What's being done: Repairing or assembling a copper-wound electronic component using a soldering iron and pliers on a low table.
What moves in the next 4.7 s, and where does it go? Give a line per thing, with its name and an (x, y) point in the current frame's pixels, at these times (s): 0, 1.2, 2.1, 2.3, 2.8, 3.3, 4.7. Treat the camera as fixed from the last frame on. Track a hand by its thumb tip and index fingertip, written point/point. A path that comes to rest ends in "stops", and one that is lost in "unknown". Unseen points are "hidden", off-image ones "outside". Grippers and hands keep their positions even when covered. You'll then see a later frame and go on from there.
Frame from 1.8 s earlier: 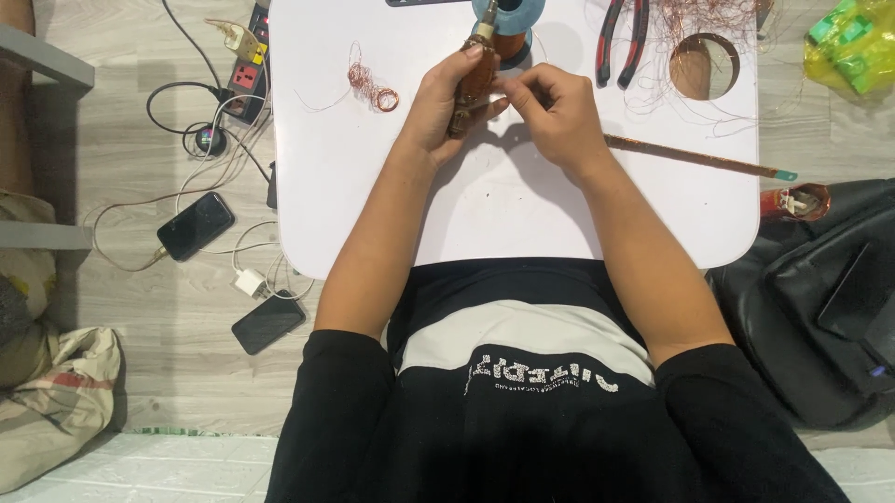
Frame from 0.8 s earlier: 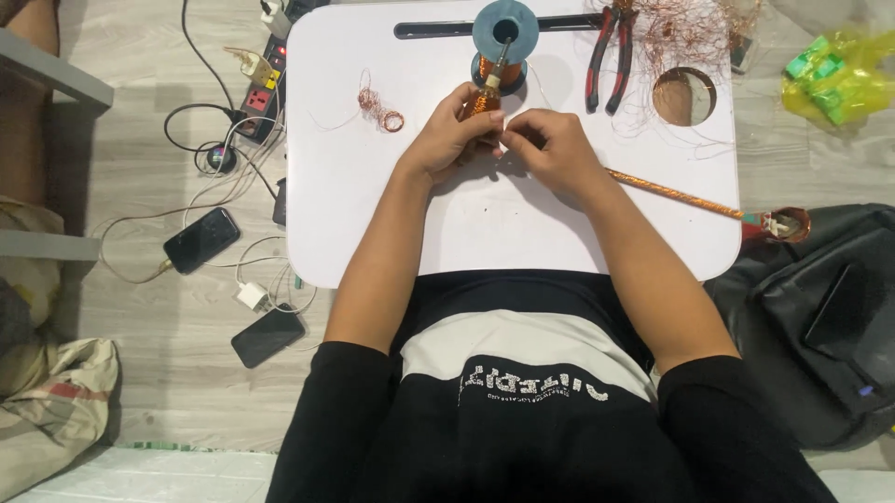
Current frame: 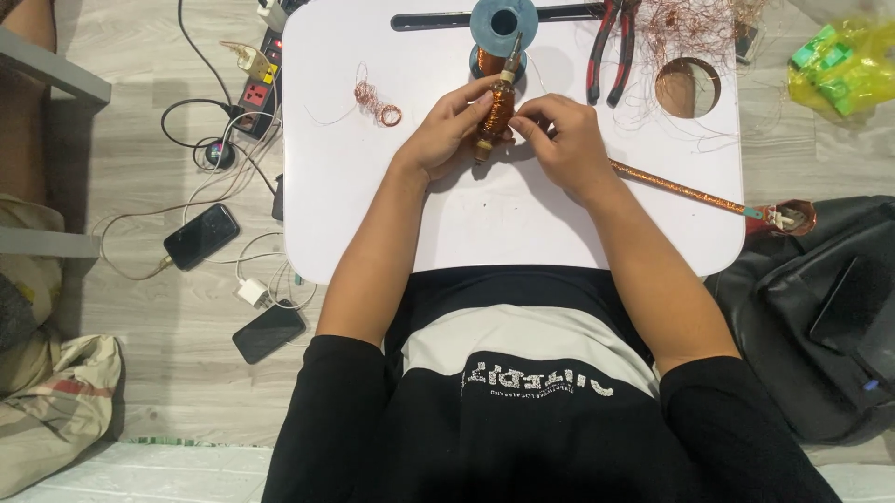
black smartphone: (852, 303) (852, 303) (852, 303) (852, 303) (860, 298) (858, 302) (742, 242)
left hand: (490, 99)/(508, 78) (520, 133)/(521, 93) (511, 126)/(509, 95) stops
right hand: (516, 123)/(514, 119) (527, 138)/(530, 135) (806, 308)/(837, 306) (803, 309)/(837, 306) (800, 304)/(880, 309) (806, 306)/(891, 322) (684, 256)/(732, 249)

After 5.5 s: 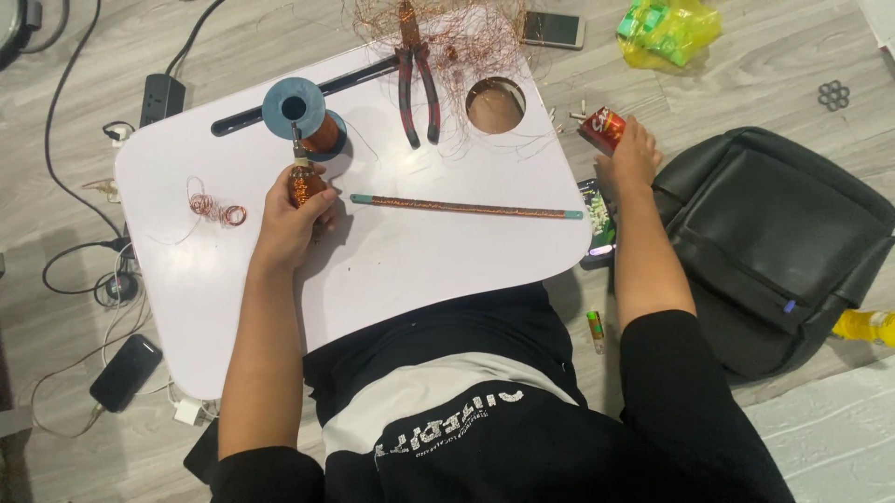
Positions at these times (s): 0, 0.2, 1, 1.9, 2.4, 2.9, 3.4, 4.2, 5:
copper-wound motor armature: (306, 186) (306, 189) (297, 187) (313, 184) (307, 187) (311, 185) (325, 191) (330, 192) (319, 192)
teal blade wrapped in copper wire: (466, 207) (466, 207) (466, 207) (464, 204) (465, 201) (465, 212) (463, 209) (453, 203) (438, 200)
left hand: (338, 193)/(328, 169) (338, 194)/(327, 169) (321, 192)/(310, 162) (337, 194)/(328, 167) (332, 193)/(323, 167) (333, 191)/(323, 162) (333, 192)/(332, 167) (324, 182)/(336, 151) (332, 180)/(334, 166)
right hand: (599, 159)/(631, 119) (607, 159)/(624, 131) (661, 144)/(687, 129) (364, 200)/(367, 196) (363, 189)/(363, 188) (356, 188)/(369, 179) (361, 187)/(371, 179) (350, 195)/(363, 183) (337, 203)/(352, 182)

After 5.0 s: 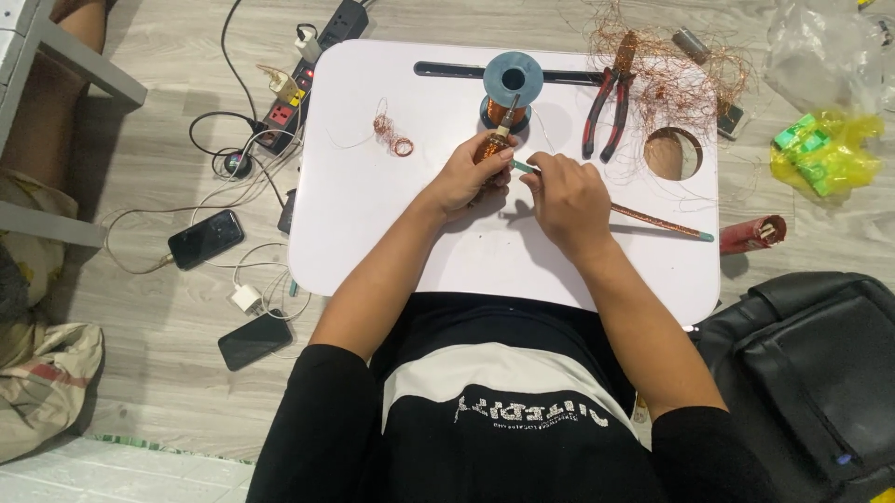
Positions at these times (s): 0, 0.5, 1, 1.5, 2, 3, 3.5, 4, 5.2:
teal blade wrapped in copper wire: (613, 205) (617, 198) (611, 211) (617, 204) (657, 229) (728, 266) (733, 273) (659, 253) (646, 250)
left hand: (512, 149)/(515, 140) (515, 154)/(514, 140) (512, 148)/(506, 131) (505, 144)/(502, 129) (516, 151)/(513, 136) (530, 167)/(526, 147) (527, 163)/(524, 142) (516, 153)/(514, 139) (503, 147)/(498, 134)
right hand: (518, 169)/(534, 158) (523, 178)/(533, 179) (535, 166)/(549, 169) (524, 194)/(541, 188) (567, 187)/(581, 197) (638, 194)/(639, 206) (623, 231)/(621, 233) (597, 229)/(588, 213) (673, 322)/(696, 301)

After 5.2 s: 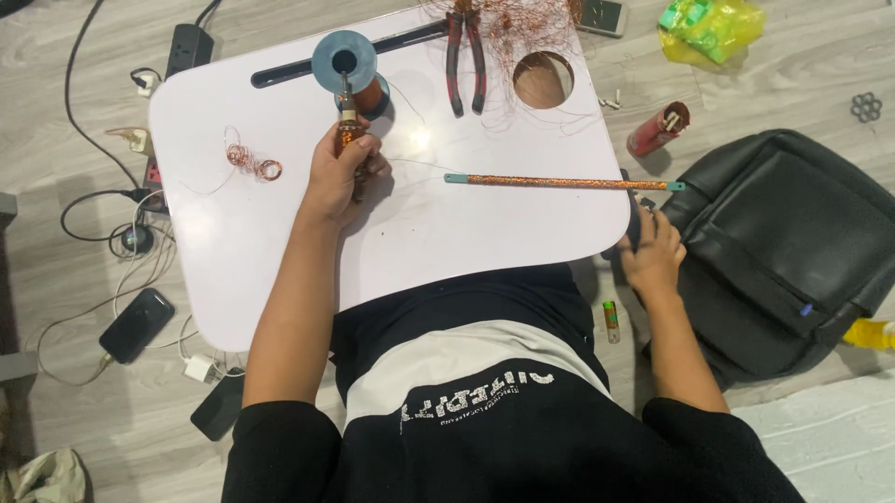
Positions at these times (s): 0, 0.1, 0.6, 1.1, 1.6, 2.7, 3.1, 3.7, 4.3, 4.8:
right hand: (624, 237)/(640, 208) (626, 231)/(651, 206) (620, 233)/(637, 211) (622, 205)/(634, 216) (624, 214)/(640, 222) (616, 232)/(637, 221) (621, 221)/(638, 222) (638, 214)/(642, 214) (652, 191)/(631, 173) (637, 185)/(615, 174)

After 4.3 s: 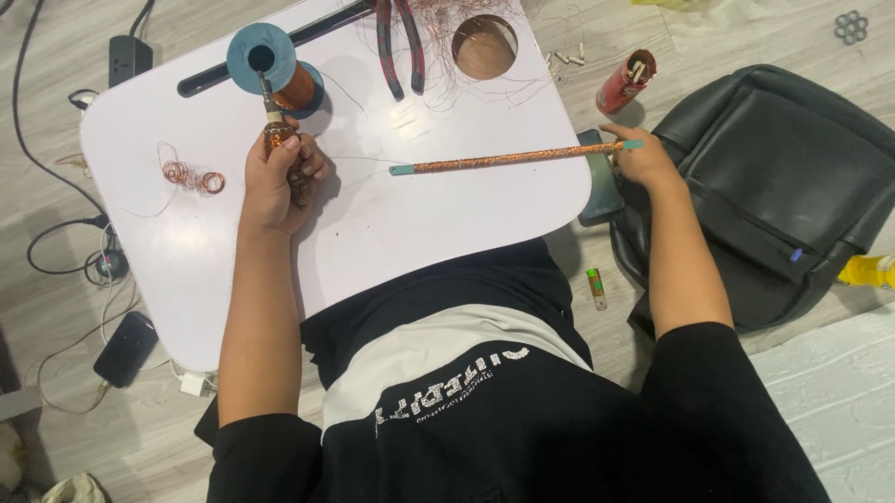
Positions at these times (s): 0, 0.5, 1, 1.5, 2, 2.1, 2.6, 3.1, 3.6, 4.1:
right hand: (624, 147)/(601, 130) (608, 143)/(584, 133) (619, 165)/(604, 160) (628, 192)/(607, 181) (624, 179)/(603, 168) (624, 178)/(603, 167) (621, 175)/(599, 163) stops

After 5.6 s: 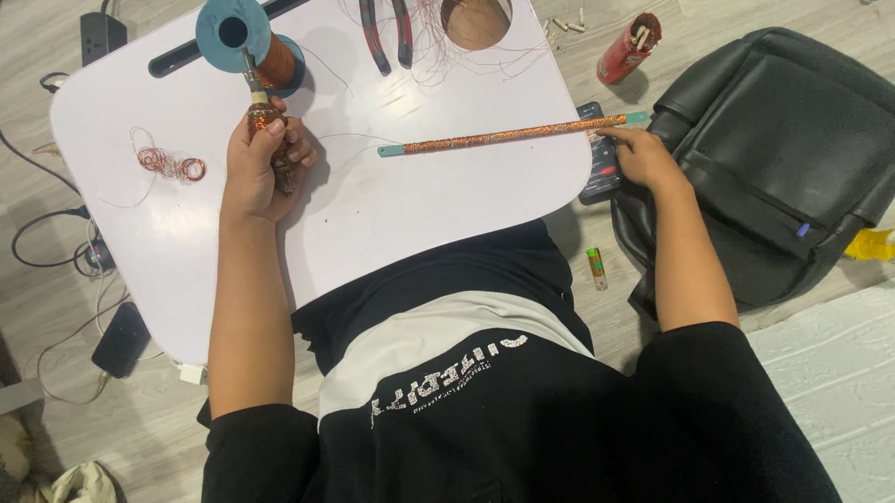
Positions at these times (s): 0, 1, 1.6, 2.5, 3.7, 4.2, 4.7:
copper-wound motor armature: (268, 127) (271, 127) (272, 128) (272, 126) (264, 143) (277, 141) (272, 151)
teal blade wrapped in copper wire: (512, 134) (512, 134) (512, 134) (512, 134) (472, 170) (465, 151) (464, 150)
left hand: (283, 117)/(282, 103) (285, 117)/(284, 103) (287, 117)/(286, 104) (286, 115)/(287, 100) (272, 135)/(274, 111) (265, 131)/(280, 98) (256, 130)/(279, 120)
right hand: (624, 149)/(598, 133) (624, 150)/(597, 135) (620, 142)/(611, 135) (592, 159)/(621, 138) (301, 160)/(307, 150) (308, 144)/(317, 147) (314, 153)/(322, 157)

